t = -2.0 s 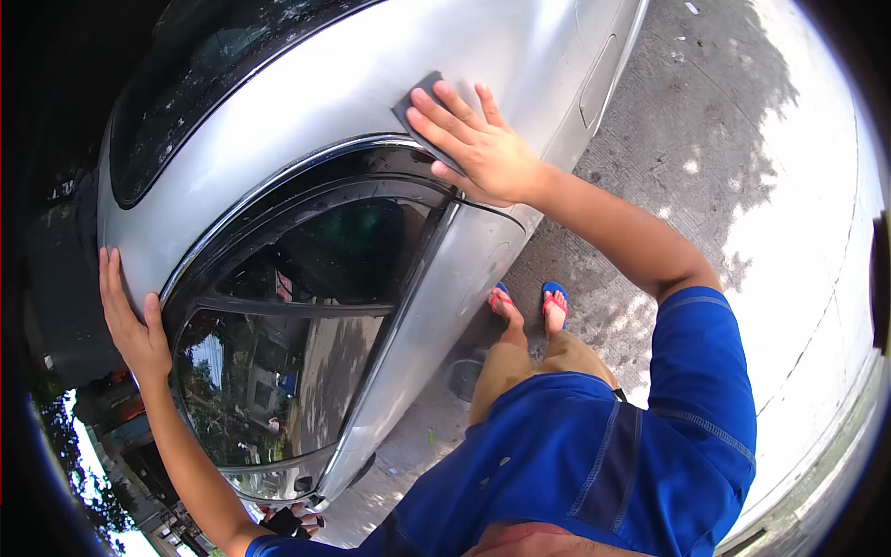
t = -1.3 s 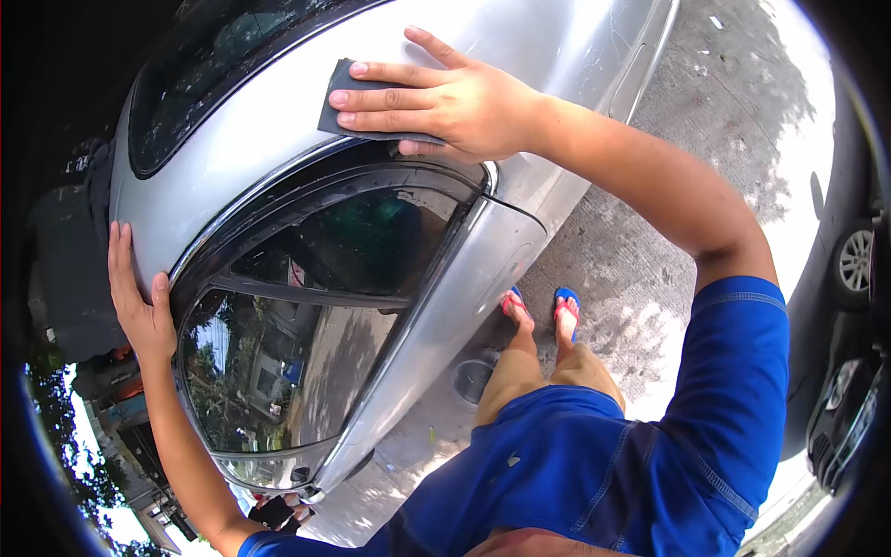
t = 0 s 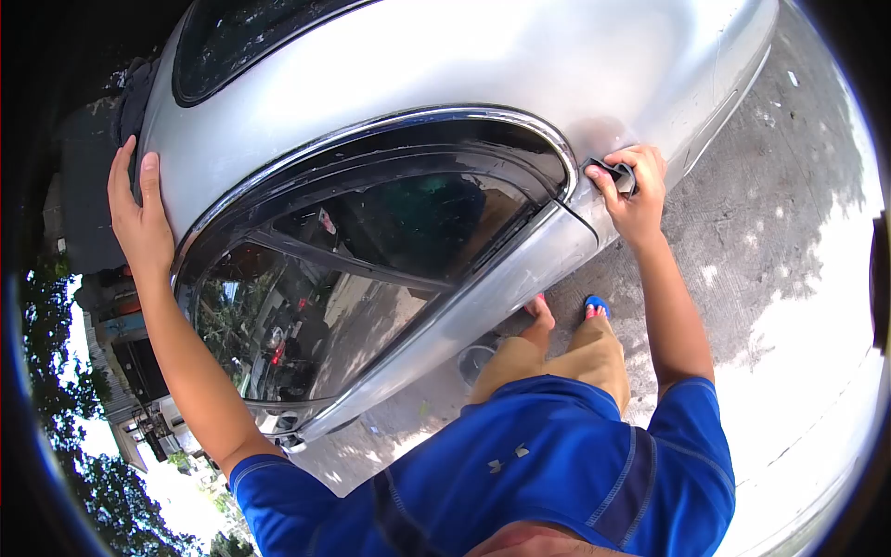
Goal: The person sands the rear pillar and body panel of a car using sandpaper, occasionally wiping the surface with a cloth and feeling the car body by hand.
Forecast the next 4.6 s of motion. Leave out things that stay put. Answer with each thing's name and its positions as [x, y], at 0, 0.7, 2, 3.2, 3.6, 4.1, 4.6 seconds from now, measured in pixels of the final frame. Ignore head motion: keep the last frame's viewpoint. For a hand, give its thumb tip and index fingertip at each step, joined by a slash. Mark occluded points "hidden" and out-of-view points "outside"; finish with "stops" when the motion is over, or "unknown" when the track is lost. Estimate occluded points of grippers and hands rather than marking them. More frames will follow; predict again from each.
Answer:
dark gray sandpaper: [613, 175] [423, 76] [469, 80] [566, 88] [673, 222] [687, 176] [668, 61]
left hand: [149, 155]/[132, 140] [142, 160]/[137, 158] [144, 163]/[136, 164] [140, 169]/[123, 168] [570, 163]/[537, 85] [270, 137]/[181, 116] [220, 128]/[167, 110]
right hand: [587, 169]/[608, 158] [444, 87]/[455, 57] [435, 111]/[459, 77] [528, 100]/[559, 85] [662, 208]/[669, 215] [675, 164]/[685, 169] [594, 56]/[611, 58]

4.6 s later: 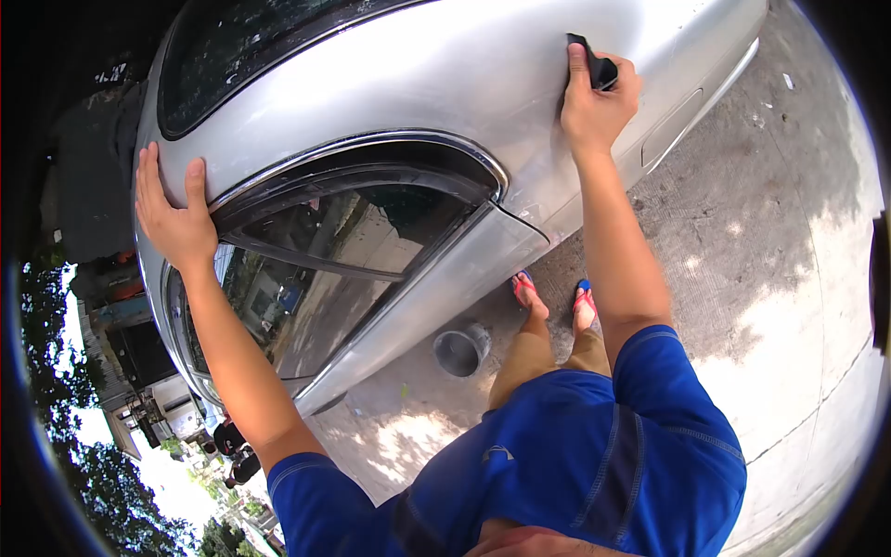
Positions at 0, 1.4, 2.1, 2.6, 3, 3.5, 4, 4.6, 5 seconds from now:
dark gray sandpaper: [592, 64] [437, 114] [623, 132] [496, 120] [484, 89] outside outside [628, 17] [572, 111]
left hand: [197, 158]/[155, 142] [189, 158]/[155, 144] [525, 189]/[550, 130] [442, 111]/[445, 22] outside outside [284, 0]/outside [464, 108]/[521, 25] [519, 92]/[584, 37]
right hand: [513, 67]/[530, 68] [468, 33]/[489, 31] [609, 115]/[617, 126] [505, 149]/[516, 100] [502, 77]/[543, 27] [496, 39]/outside [535, 18]/outside [564, 46]/[619, 27] [540, 113]/[593, 79]

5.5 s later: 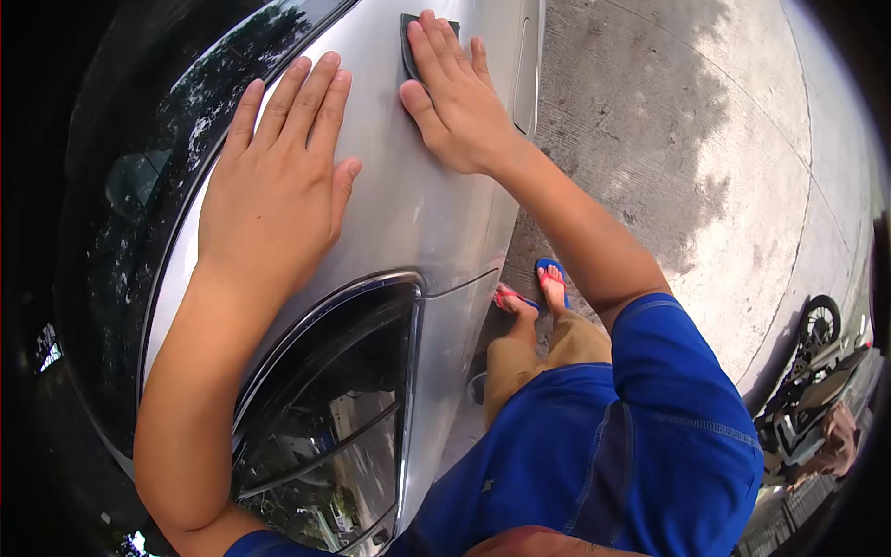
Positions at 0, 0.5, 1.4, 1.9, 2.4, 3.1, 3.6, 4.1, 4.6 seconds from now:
dark gray sandpaper: [425, 45] [428, 169] outside [380, 216] [392, 47] [346, 51] [364, 119] outside outside
right hand: [402, 139]/[417, 67] [407, 193]/[422, 115] [417, 66]/[436, 11] [402, 200]/[396, 137] [337, 241]/[328, 158] [351, 87]/[359, 22] [370, 119]/[379, 45] [411, 6]/outside outside

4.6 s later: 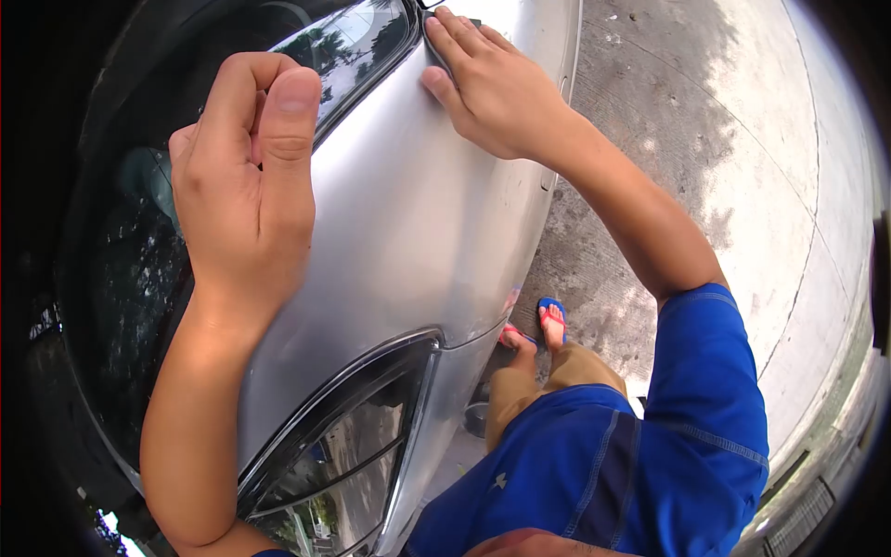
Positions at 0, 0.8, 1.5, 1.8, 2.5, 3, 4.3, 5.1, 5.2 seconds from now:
dark gray sandpaper: [445, 38] [458, 0] [429, 20] [474, 140] [468, 222] [493, 50] [618, 309] [601, 314] [597, 315]
left hand: [310, 68]/[302, 96] [312, 58]/[298, 95] [320, 56]/[302, 93] [405, 163]/[393, 76] [433, 205]/[432, 111] [233, 476]/[149, 432] [406, 291]/[360, 221] [153, 522]/[142, 532] [146, 510]/[131, 510]
right hand: [436, 48]/[444, 5] [450, 35]/[449, 3] [432, 43]/[435, 2] [461, 193]/[462, 121] [449, 257]/[456, 185] [452, 100]/[476, 35] [665, 287]/[615, 280] [607, 304]/[594, 295] [601, 305]/[589, 297]

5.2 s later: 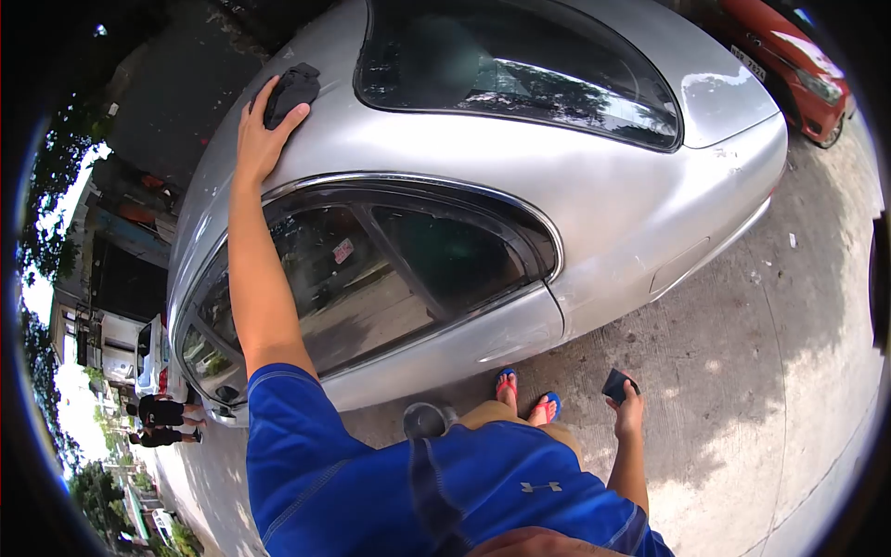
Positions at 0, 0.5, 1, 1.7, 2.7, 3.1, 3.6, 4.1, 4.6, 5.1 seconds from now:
dark gray sandpaper: [617, 386] [607, 373] [681, 375] [684, 179] [738, 158] [711, 165] [709, 162] [707, 176] [743, 139] [747, 137]
black cloth: [290, 95] [556, 118] [689, 146] [454, 43] [611, 35] [611, 35] hidden hidden hidden hidden
left hand: [296, 108]/[269, 96] [554, 143]/[542, 134] [689, 173]/[697, 152] [465, 94]/[455, 44] [653, 188]/[666, 144] [624, 71]/[607, 47] stops
right hand: [626, 378]/[621, 371] [613, 370]/[608, 363] [687, 370]/[681, 364] [670, 189]/[680, 165] [725, 154]/[732, 153] [711, 151]/[719, 158] [709, 147]/[718, 156] [708, 171]/[715, 165] [727, 141]/[734, 151] [731, 139]/[736, 145]

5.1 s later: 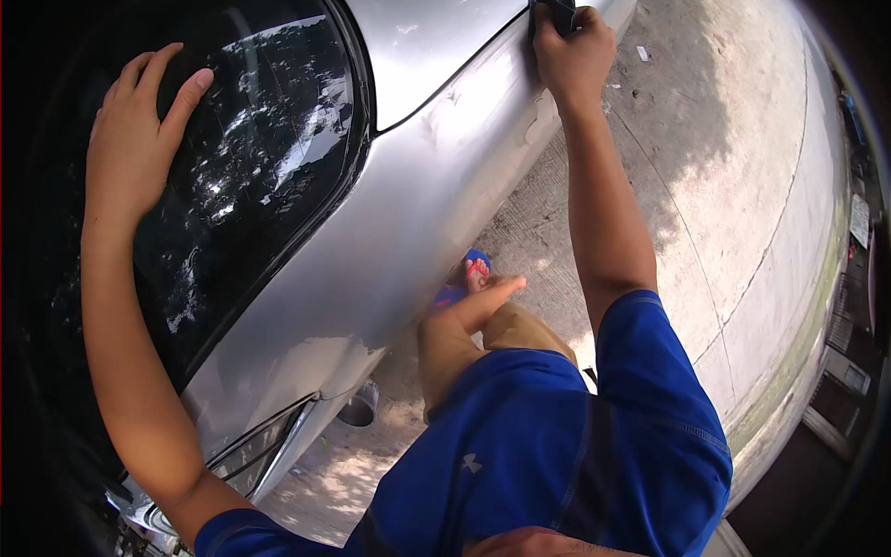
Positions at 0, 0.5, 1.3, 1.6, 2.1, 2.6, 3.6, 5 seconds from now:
dark gray sandpaper: [555, 14] [549, 16] [546, 14] outside [538, 21] [497, 55] [603, 199] [504, 62]
right hand: [514, 28]/[527, 35] [515, 23]/[527, 27] [515, 22]/[537, 32] [514, 27]/[537, 38] [531, 1]/[548, 13] [473, 77]/[497, 81] [607, 194]/[603, 188] [477, 58]/[503, 73]

